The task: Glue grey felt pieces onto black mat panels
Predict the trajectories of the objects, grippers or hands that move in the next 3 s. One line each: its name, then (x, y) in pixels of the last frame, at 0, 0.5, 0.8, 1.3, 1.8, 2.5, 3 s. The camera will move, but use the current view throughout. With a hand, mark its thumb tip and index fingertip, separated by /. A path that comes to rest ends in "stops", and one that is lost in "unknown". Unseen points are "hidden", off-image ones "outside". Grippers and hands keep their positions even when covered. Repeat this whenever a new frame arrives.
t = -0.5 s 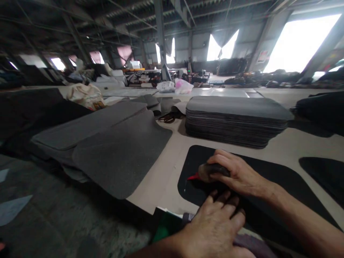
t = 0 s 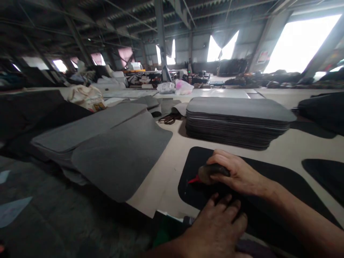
glue bottle with red nozzle: (210, 173) (210, 165) (209, 148) (207, 150) (212, 143) (277, 158) outside
left hand: outside/(248, 214) outside/(247, 215) outside/(246, 215) (248, 249)/(245, 216) (249, 249)/(245, 216) outside/(246, 216) (244, 229)/(247, 216)
right hand: (213, 174)/(210, 169) (213, 165)/(209, 160) (211, 150)/(209, 145) (212, 151)/(209, 145) (215, 144)/(213, 138) (280, 159)/(277, 153) outside

